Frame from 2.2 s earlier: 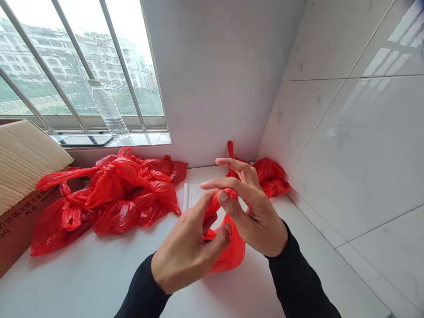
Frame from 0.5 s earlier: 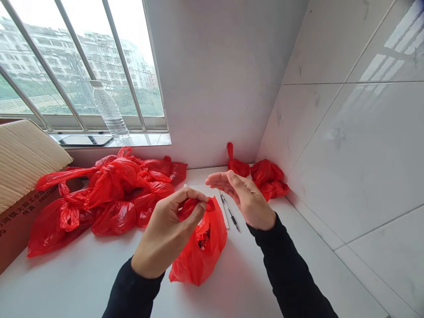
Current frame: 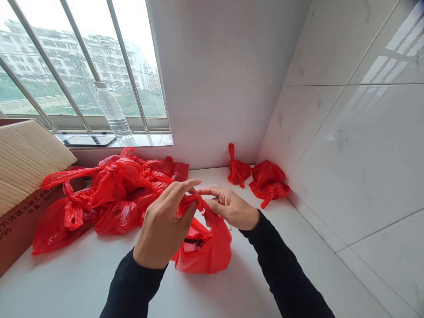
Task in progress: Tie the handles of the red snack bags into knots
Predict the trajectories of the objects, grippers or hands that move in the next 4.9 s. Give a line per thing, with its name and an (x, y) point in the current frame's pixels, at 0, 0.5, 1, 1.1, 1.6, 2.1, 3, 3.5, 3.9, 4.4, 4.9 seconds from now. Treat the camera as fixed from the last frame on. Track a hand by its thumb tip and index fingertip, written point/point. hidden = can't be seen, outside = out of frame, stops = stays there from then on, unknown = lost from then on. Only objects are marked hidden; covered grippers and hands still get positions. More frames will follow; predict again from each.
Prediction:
red plastic snack bag: (204, 243) (200, 247) (200, 247) (201, 247) (200, 248) (201, 247) (212, 218) (189, 275) (201, 238) (188, 237) (199, 228)
left hand: (191, 200)/(199, 185) (197, 204)/(196, 203) (197, 206)/(184, 221) (197, 207)/(179, 225) (197, 204)/(180, 217) (192, 210)/(177, 229) (194, 210)/(170, 231) (196, 202)/(174, 224) (207, 213)/(203, 219) (182, 192)/(188, 206) (189, 192)/(183, 217)
right hand: (203, 200)/(192, 198) (212, 190)/(212, 194) (212, 189)/(212, 194) (211, 190)/(212, 194) (209, 197)/(204, 195) (212, 192)/(210, 195) (228, 176)/(227, 176) (196, 229)/(192, 224) (211, 196)/(209, 199) (229, 170)/(221, 175) (231, 171)/(230, 177)

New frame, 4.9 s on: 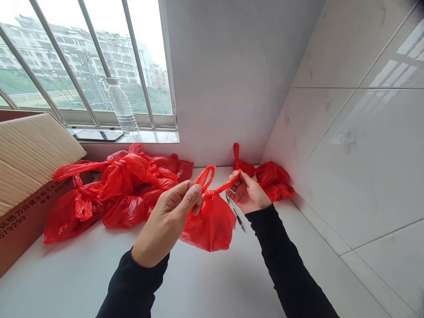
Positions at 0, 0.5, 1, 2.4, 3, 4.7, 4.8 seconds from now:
red plastic snack bag: (210, 221) (220, 226) (230, 247) (124, 178) stops
red plastic snack bag: (244, 167) (244, 167) (244, 167) (243, 166) (225, 204) (197, 204) (195, 204)
left hand: (201, 186)/(195, 210) (218, 205)/(203, 222) (221, 218)/(217, 227) (135, 171)/(136, 161) (210, 191)/(211, 190) (191, 185)/(184, 183) (195, 187)/(190, 184)
right hand: (238, 169)/(237, 174) (254, 164)/(250, 172) (255, 171)/(246, 170) (234, 176)/(234, 169) (246, 162)/(243, 156) (233, 172)/(230, 175) (230, 173)/(228, 177)

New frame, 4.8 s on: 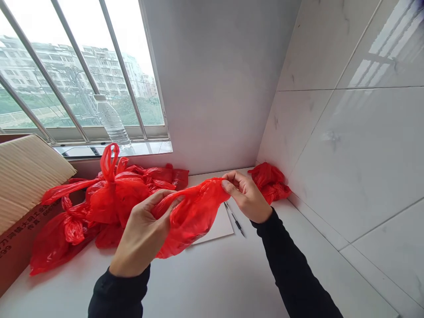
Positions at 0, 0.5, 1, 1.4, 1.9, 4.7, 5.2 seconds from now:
red plastic snack bag: (191, 217) (190, 223) (189, 236) (195, 228) (203, 246) (221, 268) (218, 265)
left hand: (188, 201)/(184, 198) (181, 200)/(171, 199) (186, 206)/(182, 204) (168, 203)/(172, 201) (183, 205)/(173, 208) unknown
right hand: (224, 183)/(222, 186) (210, 199)/(210, 200) (211, 199)/(212, 192) (218, 199)/(222, 198) (221, 222)/(221, 229) (209, 249)/(199, 239) unknown

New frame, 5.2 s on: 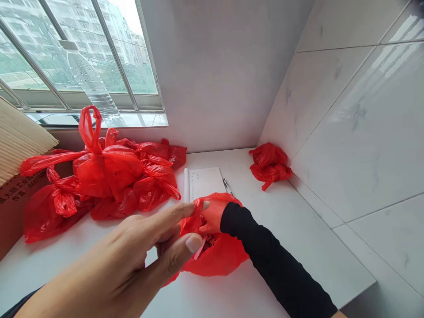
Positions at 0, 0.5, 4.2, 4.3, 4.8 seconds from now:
red plastic snack bag: (214, 240) (212, 237) (186, 220) (180, 225) (180, 215)

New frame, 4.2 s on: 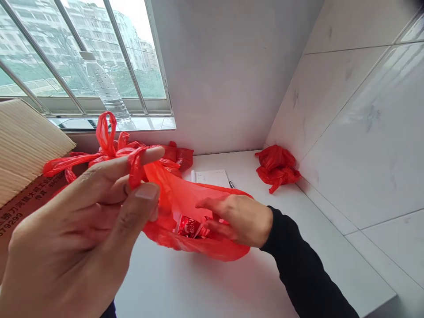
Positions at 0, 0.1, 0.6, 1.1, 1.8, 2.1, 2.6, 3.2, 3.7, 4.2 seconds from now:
red plastic snack bag: (195, 221) (189, 225) (190, 215) (195, 234) (206, 240) (207, 246) (197, 240) (198, 228) (207, 225) (214, 234)
right hand: (208, 224)/(198, 208) (211, 216)/(200, 198) (220, 202)/(207, 198) (219, 200)/(213, 199) (226, 197)/(210, 180) (214, 197)/(204, 183) (212, 207)/(215, 205) (200, 213)/(194, 183) (210, 186)/(199, 196) (211, 196)/(211, 197)

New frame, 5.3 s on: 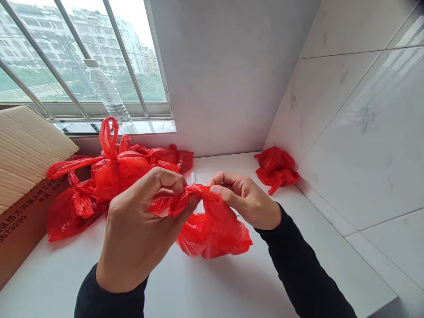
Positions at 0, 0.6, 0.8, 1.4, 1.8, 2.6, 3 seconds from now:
red plastic snack bag: (213, 228) (216, 237) (216, 237) (213, 229) stops
left hand: (191, 195)/(181, 197) (192, 196)/(184, 199) (191, 196)/(188, 197) (195, 196)/(192, 194) (195, 197)/(190, 198) stops
right hand: (211, 190)/(212, 198) (211, 196)/(212, 197) (211, 196)/(216, 197) (213, 187)/(218, 196) (214, 186)/(219, 195) stops

